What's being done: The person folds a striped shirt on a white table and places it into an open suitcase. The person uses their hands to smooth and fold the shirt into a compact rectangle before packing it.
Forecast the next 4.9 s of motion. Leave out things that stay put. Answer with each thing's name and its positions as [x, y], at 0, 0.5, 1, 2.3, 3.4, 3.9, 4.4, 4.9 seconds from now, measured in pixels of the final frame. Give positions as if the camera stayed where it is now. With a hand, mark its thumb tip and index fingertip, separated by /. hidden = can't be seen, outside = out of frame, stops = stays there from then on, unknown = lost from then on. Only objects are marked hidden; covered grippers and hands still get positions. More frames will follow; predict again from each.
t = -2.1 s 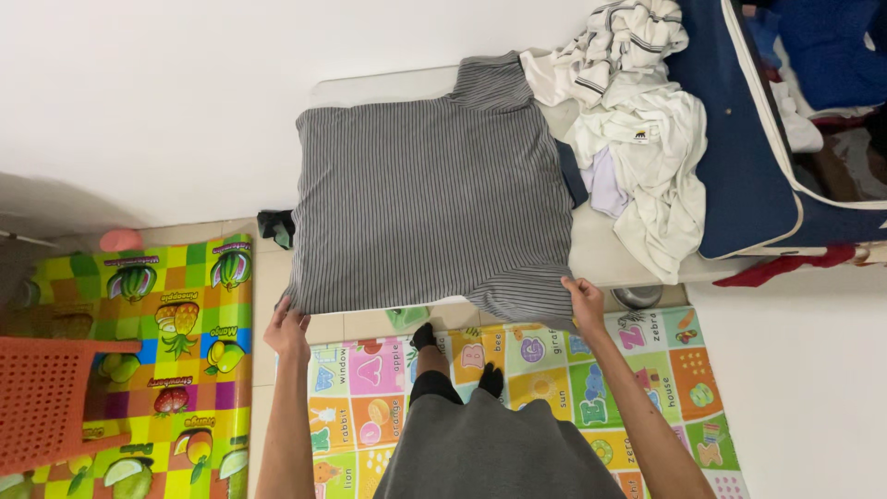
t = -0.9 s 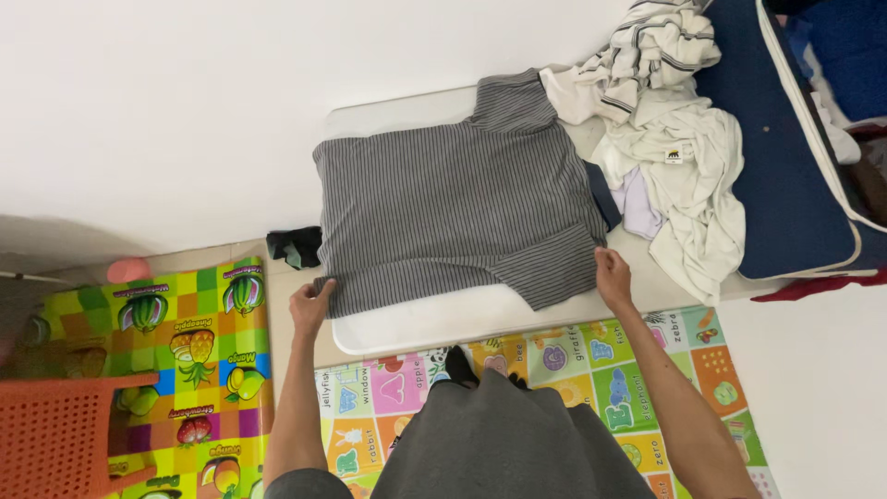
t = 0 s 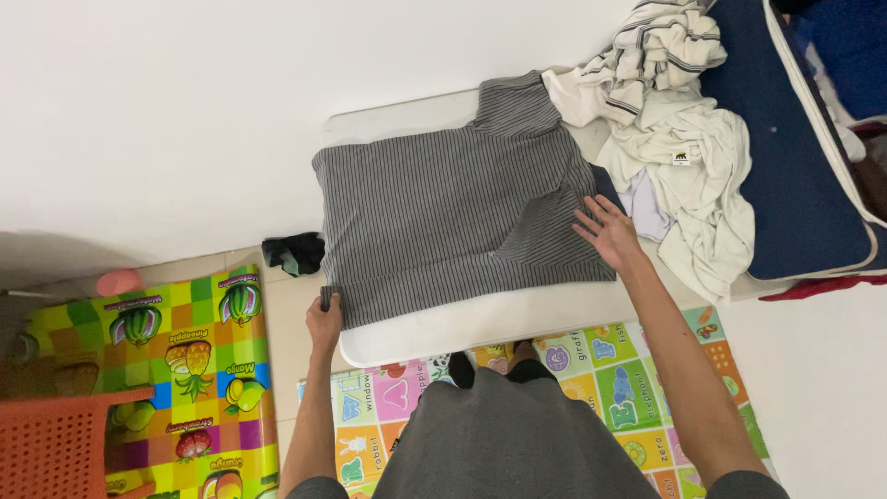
left hand: [335, 294]/[334, 305] [322, 294]/[325, 298] [327, 311]/[321, 291] [337, 304]/[316, 264] [336, 297]/[310, 259] [333, 305]/[331, 281] [327, 302]/[319, 271] [336, 304]/[317, 266]
right hand: [598, 208]/[595, 198] [586, 235]/[596, 232] [593, 235]/[588, 216] [600, 249]/[601, 244] [614, 238]/[614, 233] [595, 226]/[599, 220] [598, 228]/[586, 201] [587, 229]/[584, 192]

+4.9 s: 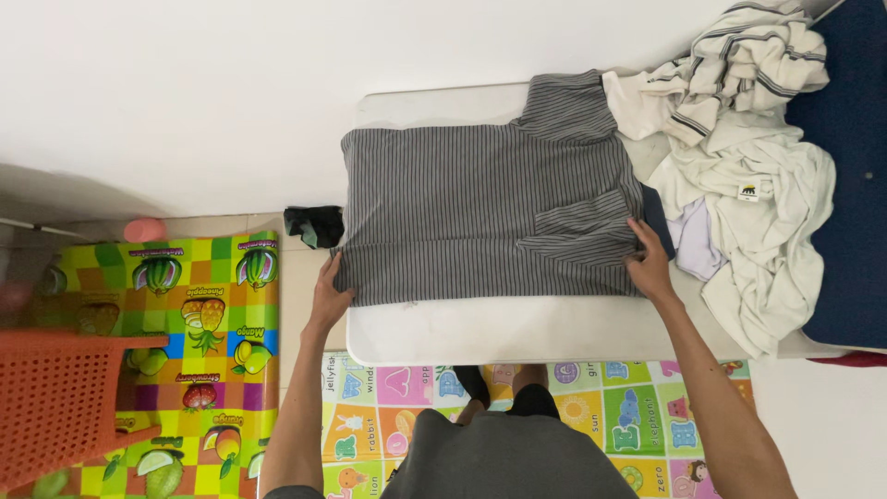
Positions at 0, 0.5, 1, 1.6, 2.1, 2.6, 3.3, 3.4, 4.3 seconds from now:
left hand: [350, 294]/[337, 252] [445, 302]/[433, 273] [444, 302]/[432, 274] [442, 304]/[431, 276] [509, 318]/[501, 286] [508, 316]/[499, 285] [555, 323]/[545, 288] [556, 322]/[546, 288] [539, 240]/[533, 223]
right hand: [626, 258]/[630, 218] [490, 279]/[489, 257] [533, 305]/[538, 273] [650, 304]/[652, 295] [640, 290]/[631, 294] [641, 297]/[633, 296] [634, 289]/[633, 293] [640, 291]/[638, 297] [627, 221]/[622, 234]

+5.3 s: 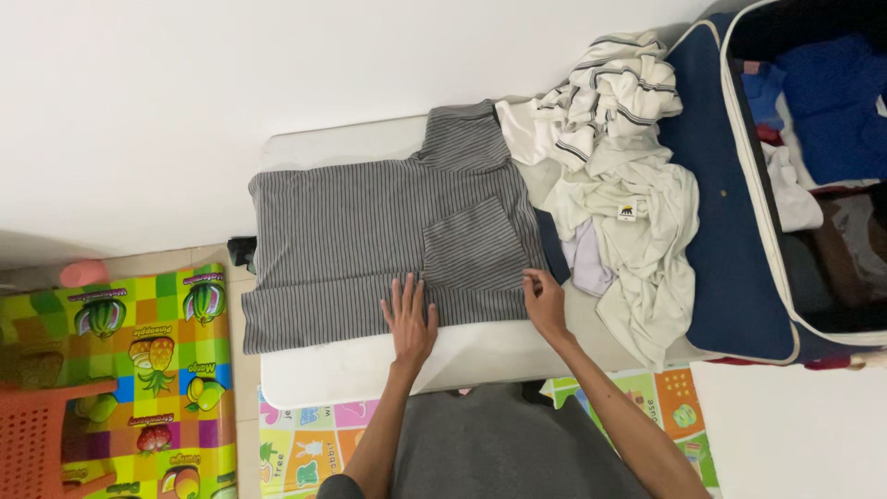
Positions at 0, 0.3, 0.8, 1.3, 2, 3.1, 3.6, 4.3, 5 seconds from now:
left hand: [432, 306]/[418, 283] [433, 315]/[416, 287] [488, 333]/[468, 303] [486, 338]/[474, 308] [483, 335]/[468, 308] [343, 326]/[322, 302] [327, 322]/[305, 308] [450, 322]/[437, 292] [459, 303]/[453, 275]
right hand: [526, 278]/[525, 272] [540, 307]/[543, 302] [538, 311]/[539, 310] [530, 328]/[525, 311] [513, 342]/[516, 308] [466, 323]/[474, 289] [520, 326]/[531, 295] [516, 300]/[518, 281] [495, 297]/[491, 268]

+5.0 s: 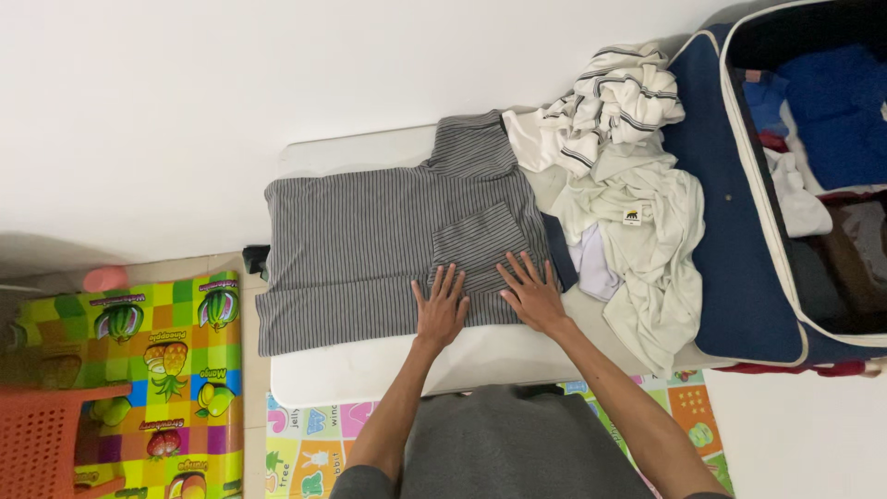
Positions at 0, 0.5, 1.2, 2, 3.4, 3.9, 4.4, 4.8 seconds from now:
left hand: [466, 299]/[460, 273] [466, 271]/[460, 248] [439, 258]/[429, 251] [436, 294]/[442, 290] [445, 317]/[457, 291] [457, 314]/[466, 287] [455, 319]/[460, 283] [455, 323]/[457, 283]
right hand: [501, 293]/[497, 265] [491, 271]/[490, 246] [512, 231]/[518, 230] [547, 264]/[534, 277] [543, 308]/[540, 288] [537, 299]/[534, 285] [486, 310]/[491, 276] [505, 284]/[525, 257]

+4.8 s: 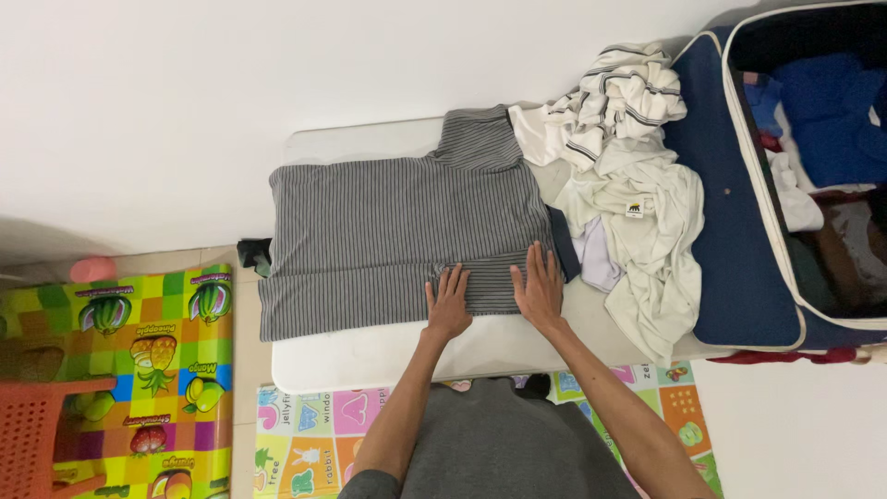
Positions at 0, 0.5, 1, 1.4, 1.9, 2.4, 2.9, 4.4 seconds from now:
gray striped shirt: [412, 238] [410, 239] [416, 240] [415, 238] [418, 240] [425, 240] [425, 239] [425, 269]
left hand: [461, 311]/[464, 270] [462, 315]/[465, 272] [463, 309]/[464, 268] [461, 308]/[462, 268] [459, 303]/[457, 269] [335, 315]/[315, 290] [338, 304]/[311, 280] [369, 314]/[346, 284]
right hand: [513, 271]/[532, 247] [507, 291]/[518, 255] [508, 293]/[521, 260] [494, 289]/[497, 266] [494, 285]/[504, 265] [495, 289]/[506, 262] [512, 277]/[522, 255] [517, 279]/[529, 257]

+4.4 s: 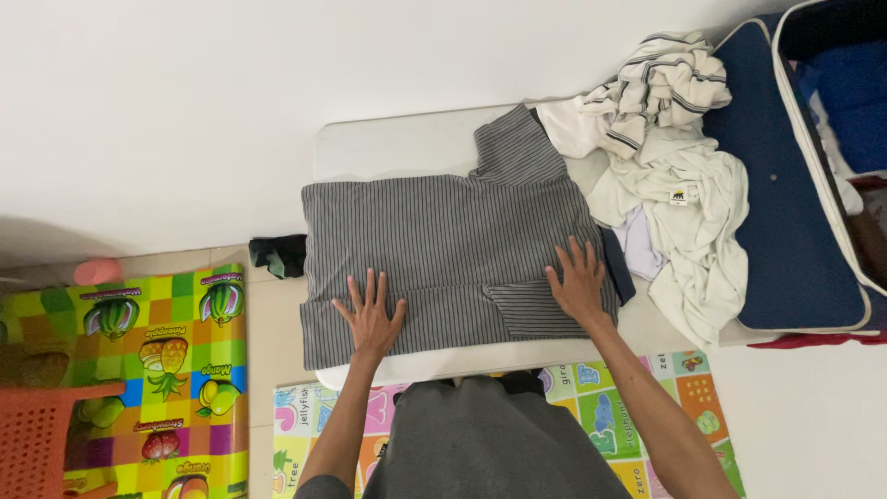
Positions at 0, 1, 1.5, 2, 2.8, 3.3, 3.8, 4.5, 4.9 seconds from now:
gray striped shirt: [457, 261] [463, 253] [462, 260] [458, 259] [459, 264] [460, 267] [464, 269] [460, 298] [467, 298]
left hand: [401, 306]/[378, 276] [388, 274]/[367, 249] [370, 251]/[353, 226] [327, 238]/[307, 221] [312, 201]/[285, 202] [297, 190]/[303, 194] [293, 219]/[294, 220] [312, 285]/[310, 286] [315, 284]/[315, 280]
right hand: [550, 271]/[561, 249] [496, 247]/[498, 225] [513, 229]/[523, 205] [574, 198]/[584, 186] [558, 165]/[565, 168] [559, 157]/[556, 163] [586, 170]/[587, 173] [587, 250]/[592, 251] [588, 236]/[588, 241]

